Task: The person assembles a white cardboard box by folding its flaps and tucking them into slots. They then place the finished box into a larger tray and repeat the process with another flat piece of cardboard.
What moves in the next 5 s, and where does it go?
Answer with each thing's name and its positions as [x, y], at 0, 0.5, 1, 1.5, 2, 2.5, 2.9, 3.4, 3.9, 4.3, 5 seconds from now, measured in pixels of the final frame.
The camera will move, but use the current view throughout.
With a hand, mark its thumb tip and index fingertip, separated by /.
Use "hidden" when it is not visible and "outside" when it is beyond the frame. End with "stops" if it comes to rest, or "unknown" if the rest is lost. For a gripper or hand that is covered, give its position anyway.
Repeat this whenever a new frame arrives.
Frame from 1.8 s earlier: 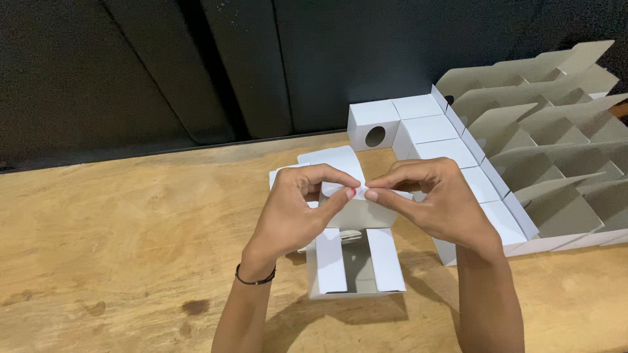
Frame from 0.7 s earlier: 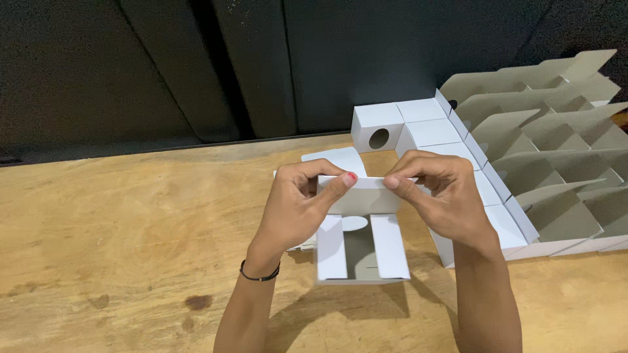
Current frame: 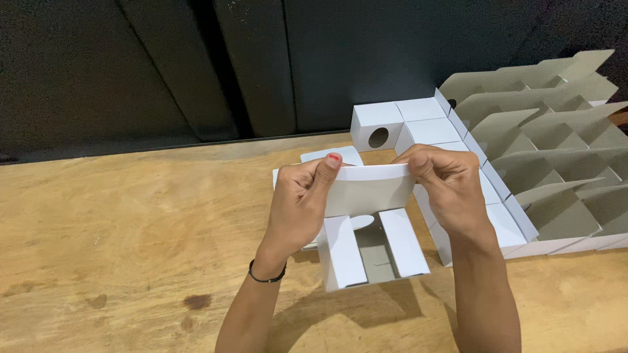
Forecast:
white cardboard box with round hole: [371, 235] [382, 240] [381, 243] [388, 250] [384, 236] [377, 222] [368, 219] [372, 242] [364, 205] [348, 187] [374, 204]
left hand: [331, 158]/[336, 196] [376, 173]/[374, 190] [356, 167]/[356, 194] [328, 155]/[331, 197] [319, 155]/[337, 182] [351, 176]/[353, 183] [352, 173]/[358, 182] [353, 174]/[358, 184] [326, 152]/[331, 151] [300, 139]/[306, 134] [326, 224]/[341, 158]
right hand: [412, 147]/[391, 170] [385, 175]/[383, 180] [399, 164]/[392, 177] [425, 147]/[401, 167] [410, 159]/[400, 154] [400, 158]/[411, 133] [405, 161]/[403, 161] [402, 159]/[399, 156] [436, 176]/[412, 133] [378, 235]/[385, 128] [399, 232]/[416, 144]

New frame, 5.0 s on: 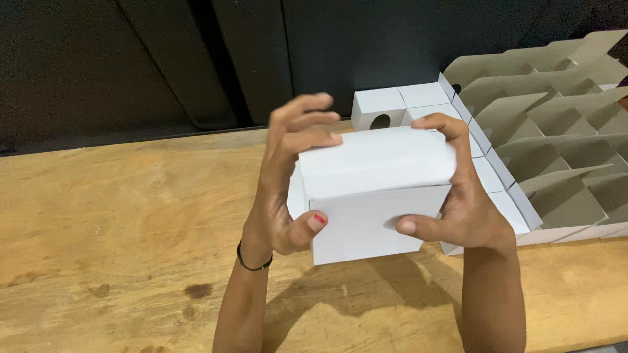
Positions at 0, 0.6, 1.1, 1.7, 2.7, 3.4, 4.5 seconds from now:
white cardboard box with round hole: [373, 194] [381, 188] [390, 192] [385, 192] [382, 189] [391, 189] [373, 183]
left hand: [322, 216]/[337, 146] [327, 175]/[339, 155] [343, 180]/[357, 163] [353, 196]/[361, 180] [339, 199]/[357, 181] [367, 194]/[367, 184] [339, 189]/[339, 181]
right hand: [399, 223]/[418, 131] [462, 221]/[439, 124] [434, 184]/[438, 150] [440, 198]/[435, 183] [435, 202]/[426, 195] [421, 197]/[422, 185] [420, 216]/[448, 109]

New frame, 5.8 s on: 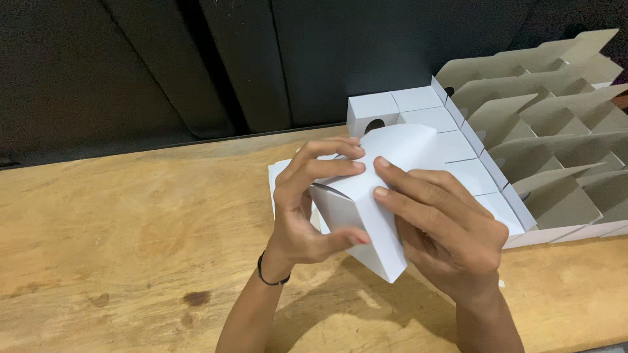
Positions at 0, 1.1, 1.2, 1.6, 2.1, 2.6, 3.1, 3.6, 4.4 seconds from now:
left hand: [369, 241]/[359, 170] [325, 204]/[339, 180] [327, 201]/[341, 182] [345, 199]/[350, 188] [368, 206]/[365, 195] [353, 205]/[367, 201] [351, 210]/[369, 208] [311, 179]/[337, 184] [313, 187]/[332, 176]
right hand: [387, 204]/[381, 191] [394, 207]/[396, 183] [392, 207]/[398, 186] [390, 202]/[391, 187] [377, 204]/[384, 188] [384, 202]/[381, 198] [390, 207]/[380, 207] [420, 184]/[403, 179] [421, 180]/[418, 177]

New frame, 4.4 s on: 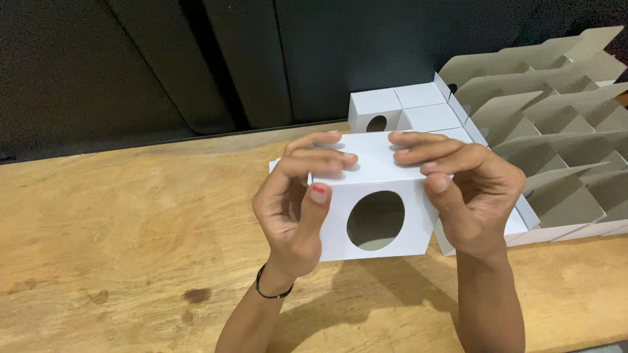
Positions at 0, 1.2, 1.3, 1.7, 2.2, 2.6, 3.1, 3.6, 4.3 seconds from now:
white cardboard box with round hole: [377, 194] [387, 202] [388, 205] [388, 204] [394, 196] [393, 195] [371, 171] [380, 171] [403, 147]
left hand: [322, 184]/[340, 173] [332, 207]/[359, 153] [334, 201]/[387, 207] [328, 193]/[353, 164] [386, 200]/[384, 193] [384, 198]/[379, 191] [370, 172]/[361, 158] [372, 172]/[364, 146] [336, 143]/[348, 133]
right hand: [431, 178]/[427, 175] [482, 186]/[440, 140] [467, 200]/[405, 213] [431, 223]/[397, 171] [390, 199]/[390, 187] [393, 199]/[391, 181] [387, 166]/[387, 161] [397, 162]/[392, 155] [414, 132]/[409, 130]

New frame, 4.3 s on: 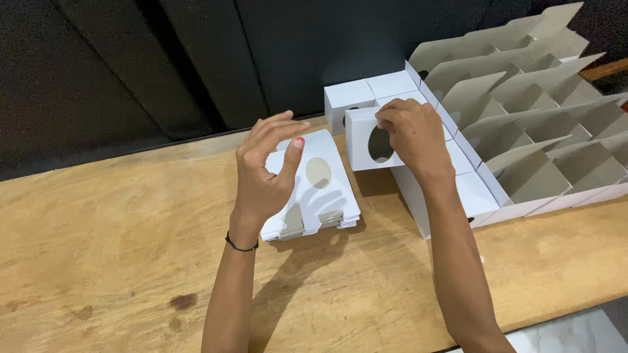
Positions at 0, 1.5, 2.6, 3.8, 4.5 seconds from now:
white cardboard box with round hole: [375, 137] [363, 125] [365, 121] [360, 123] [325, 131]
left hand: [298, 139]/[311, 127] [333, 166]/[321, 147] [333, 166]/[322, 146] [333, 167]/[321, 147] [266, 135]/[260, 137]
right hand: [385, 121]/[379, 120] [340, 145]/[353, 132] [341, 138]/[355, 126] [345, 137]/[354, 125] [305, 169]/[301, 153]

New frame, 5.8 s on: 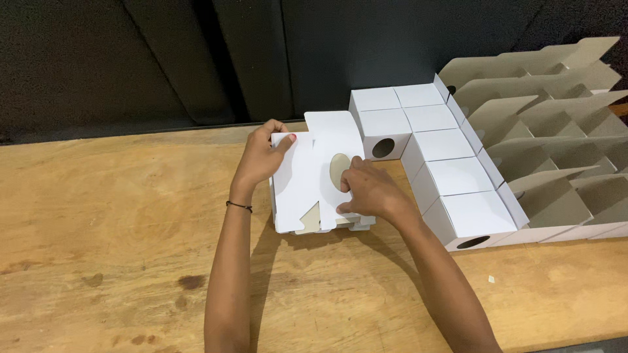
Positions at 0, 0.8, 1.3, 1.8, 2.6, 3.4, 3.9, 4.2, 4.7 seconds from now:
flat white cardboard box blank: [315, 174] [331, 141] [354, 130] [339, 132] [335, 141] [365, 153] [354, 143] [365, 139] [374, 129]
left hand: [291, 138]/[289, 137] [301, 151]/[315, 146] [348, 172]/[355, 109] [348, 178]/[329, 108] [332, 193]/[330, 125] [323, 231]/[344, 105] [353, 234]/[331, 97] [365, 236]/[326, 92] [367, 219]/[314, 79]
right hand: [345, 210]/[348, 196] [347, 181]/[353, 166] [349, 153]/[360, 141] [337, 171]/[358, 129] [341, 182]/[348, 138] [349, 211]/[339, 152] [361, 207]/[344, 148] [368, 217]/[353, 151] [367, 216]/[359, 139]

